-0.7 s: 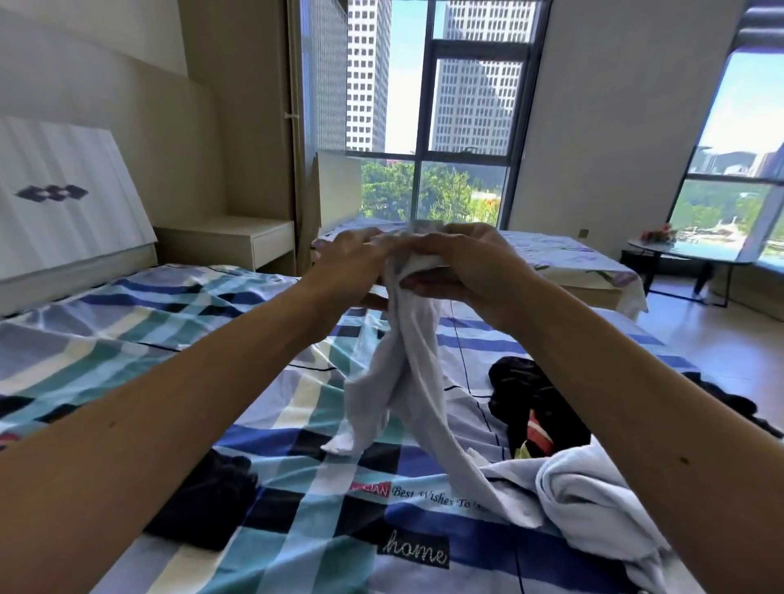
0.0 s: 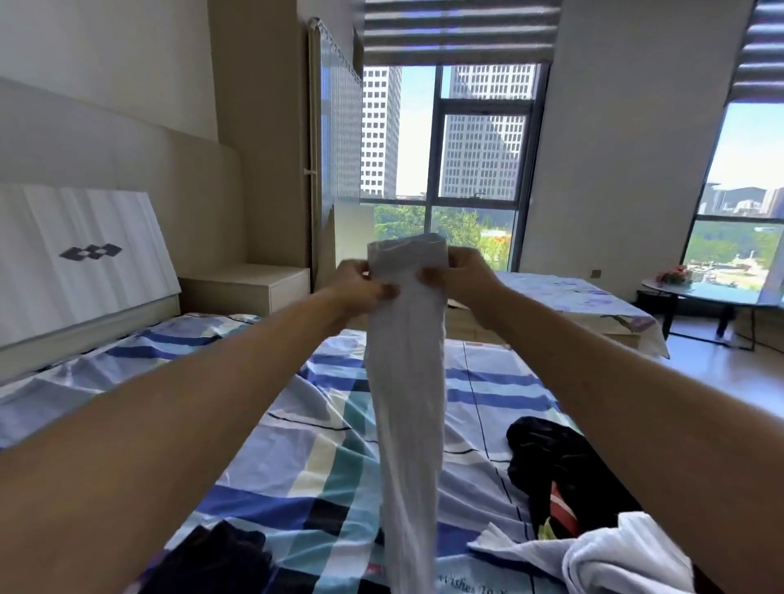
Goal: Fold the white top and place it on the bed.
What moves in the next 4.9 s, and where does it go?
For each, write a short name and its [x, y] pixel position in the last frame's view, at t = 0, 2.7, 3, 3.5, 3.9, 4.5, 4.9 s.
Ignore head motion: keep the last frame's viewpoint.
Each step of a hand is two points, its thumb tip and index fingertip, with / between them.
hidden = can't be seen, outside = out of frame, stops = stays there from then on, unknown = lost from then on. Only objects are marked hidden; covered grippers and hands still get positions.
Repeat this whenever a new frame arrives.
plain white pants: [408, 423] outside outside outside outside outside outside
left hand: [399, 296]/[393, 282] [285, 499]/[273, 494] [284, 519]/[272, 501] [316, 498]/[313, 488] [378, 504]/[374, 502] outside outside
right hand: [423, 278]/[420, 265] outside [606, 581]/[588, 585] outside/[337, 570] outside outside/[528, 585] outside/[538, 574]

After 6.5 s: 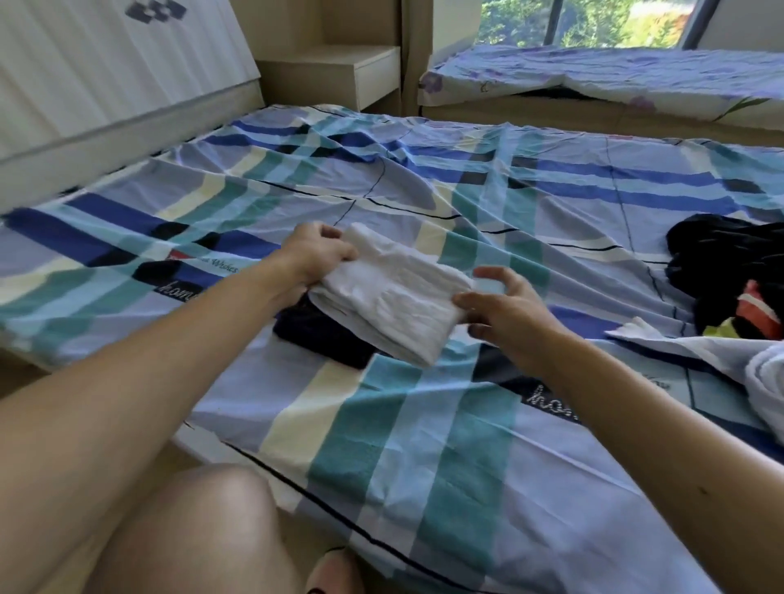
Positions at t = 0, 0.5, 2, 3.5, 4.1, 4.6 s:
plain white pants: [392, 294] [333, 312] [439, 313] stops
white top with heart logo: [762, 377] [762, 377] outside [716, 355] [671, 368] [677, 345]
left hand: [357, 254]/[348, 242] [332, 301]/[344, 270] [694, 375]/[659, 347] [646, 390]/[637, 393] [669, 274]/[685, 276] [724, 299]/[703, 252]
right hand: [452, 301]/[467, 275] [352, 311]/[362, 265] outside outside [681, 320]/[700, 283] [695, 321]/[676, 297]

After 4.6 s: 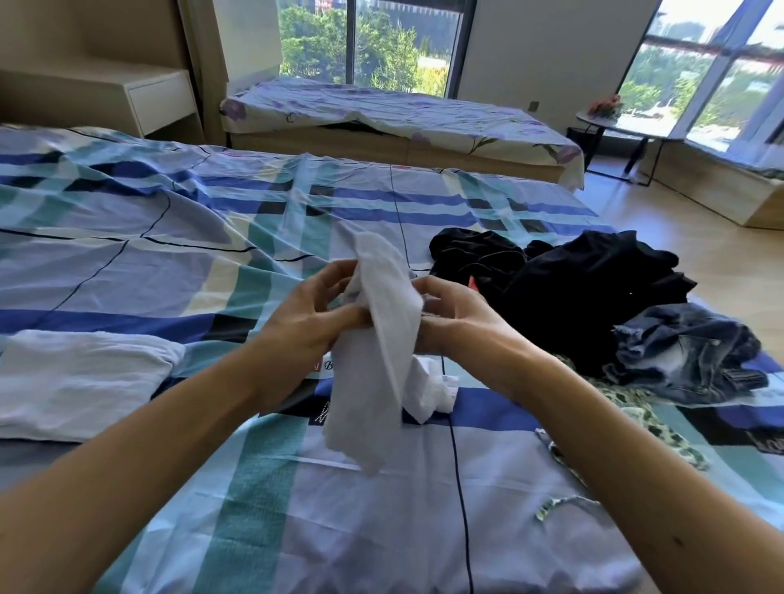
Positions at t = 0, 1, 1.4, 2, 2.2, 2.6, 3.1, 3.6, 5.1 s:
white top with heart logo: [377, 349] [381, 388] [393, 373] [420, 317] [408, 311] [403, 324] [396, 307] [325, 424] [323, 431]
left hand: [391, 308]/[385, 270] [359, 256]/[360, 286] [384, 342]/[376, 316] [310, 279]/[320, 275] [311, 220]/[319, 231] [284, 223]/[291, 233] [182, 131]/[206, 157] [277, 246]/[276, 225] [479, 432]/[486, 415]
right hand: [398, 324]/[389, 306] [412, 270]/[409, 287] [418, 253]/[407, 253] [552, 217]/[538, 246] [564, 215]/[545, 236] [567, 219]/[548, 233] [581, 211]/[577, 219] [471, 311]/[465, 298] [635, 400]/[633, 404]

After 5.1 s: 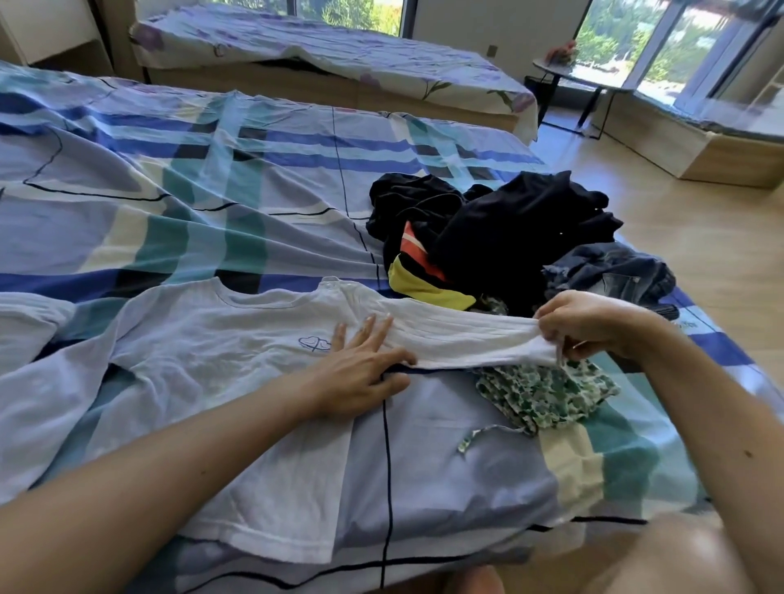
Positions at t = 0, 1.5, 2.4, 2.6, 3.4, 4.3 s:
white top with heart logo: [245, 386] [252, 423] [260, 417] [264, 417] [243, 425] [262, 411]
left hand: [408, 375]/[418, 359] [246, 329]/[229, 296] [260, 342]/[241, 301] [264, 352]/[256, 305] [102, 362]/[100, 384] [182, 290]/[182, 296]
right hand: [557, 335]/[553, 338] [330, 349]/[355, 305] [382, 463]/[384, 352] [325, 359]/[338, 299] [148, 380]/[165, 350] [308, 292]/[310, 270]

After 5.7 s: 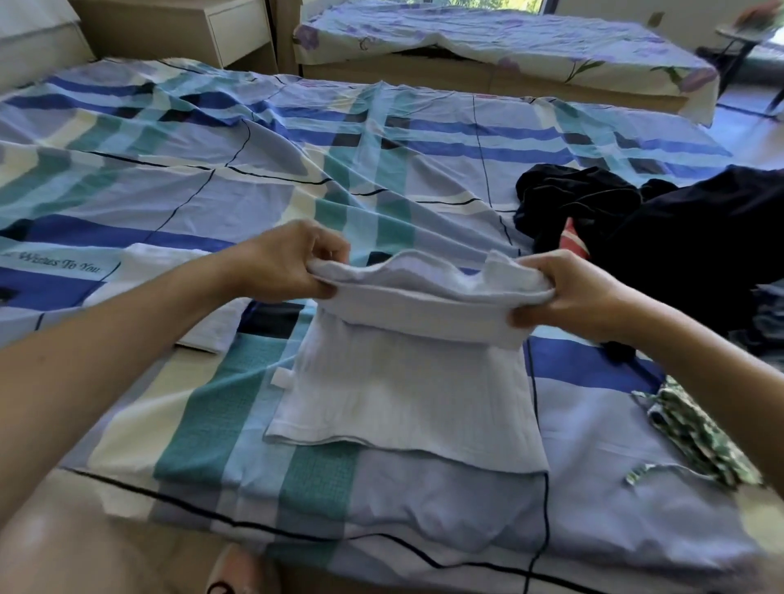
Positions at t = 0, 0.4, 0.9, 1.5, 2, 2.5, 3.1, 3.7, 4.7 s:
white top with heart logo: [416, 361] [420, 393] [433, 393] [362, 394] [339, 376] [340, 389] [349, 361] [178, 255] [206, 279]
left hand: [331, 293]/[328, 285] [317, 433]/[311, 409] [426, 423]/[423, 340] [403, 277]/[407, 315] [336, 308]/[325, 304] [371, 384]/[379, 322] [344, 332]/[348, 296] [159, 222]/[153, 219] [195, 240]/[189, 210]
right hand: [511, 326]/[513, 306] [541, 491]/[544, 453] [480, 383]/[527, 347] [402, 344]/[414, 264] [358, 392]/[365, 343] [365, 373]/[389, 320] [395, 362]/[374, 298] [238, 247]/[285, 186] [234, 272]/[254, 224]

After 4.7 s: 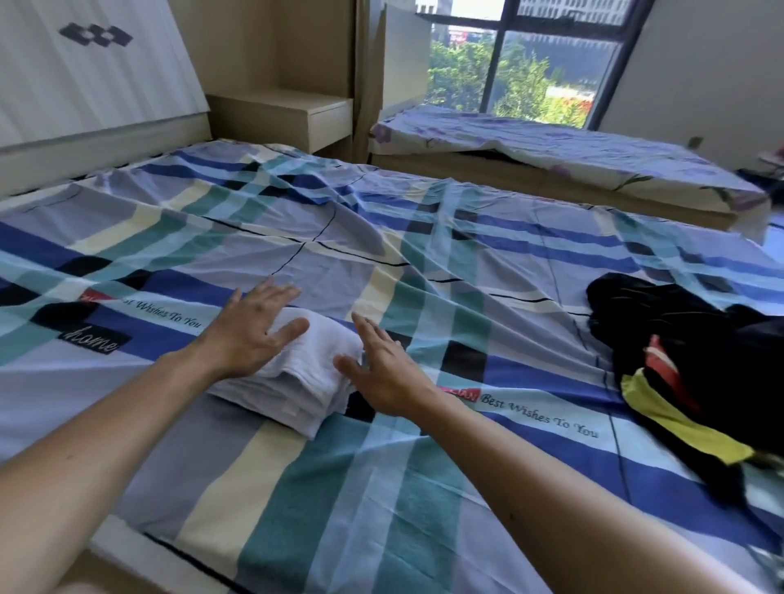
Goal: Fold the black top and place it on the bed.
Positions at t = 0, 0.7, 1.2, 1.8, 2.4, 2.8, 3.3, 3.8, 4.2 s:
black top with pearl trim: [753, 374] [753, 374] [753, 374] outside [692, 385] [557, 367] [649, 437] [615, 409] [669, 376]
left hand: [310, 319]/[299, 286] [631, 396]/[608, 366] [629, 418]/[602, 391] [654, 456]/[604, 368] [550, 341]/[568, 325] [445, 276]/[445, 280] [626, 453]/[614, 394] [530, 281]/[575, 316] [485, 246]/[504, 249]
right hand: [336, 352]/[356, 306] [697, 367]/[730, 322] outside [731, 341]/[722, 321] [718, 368]/[733, 298] [719, 439]/[696, 416] [618, 419]/[625, 389] [639, 397]/[648, 407] outside

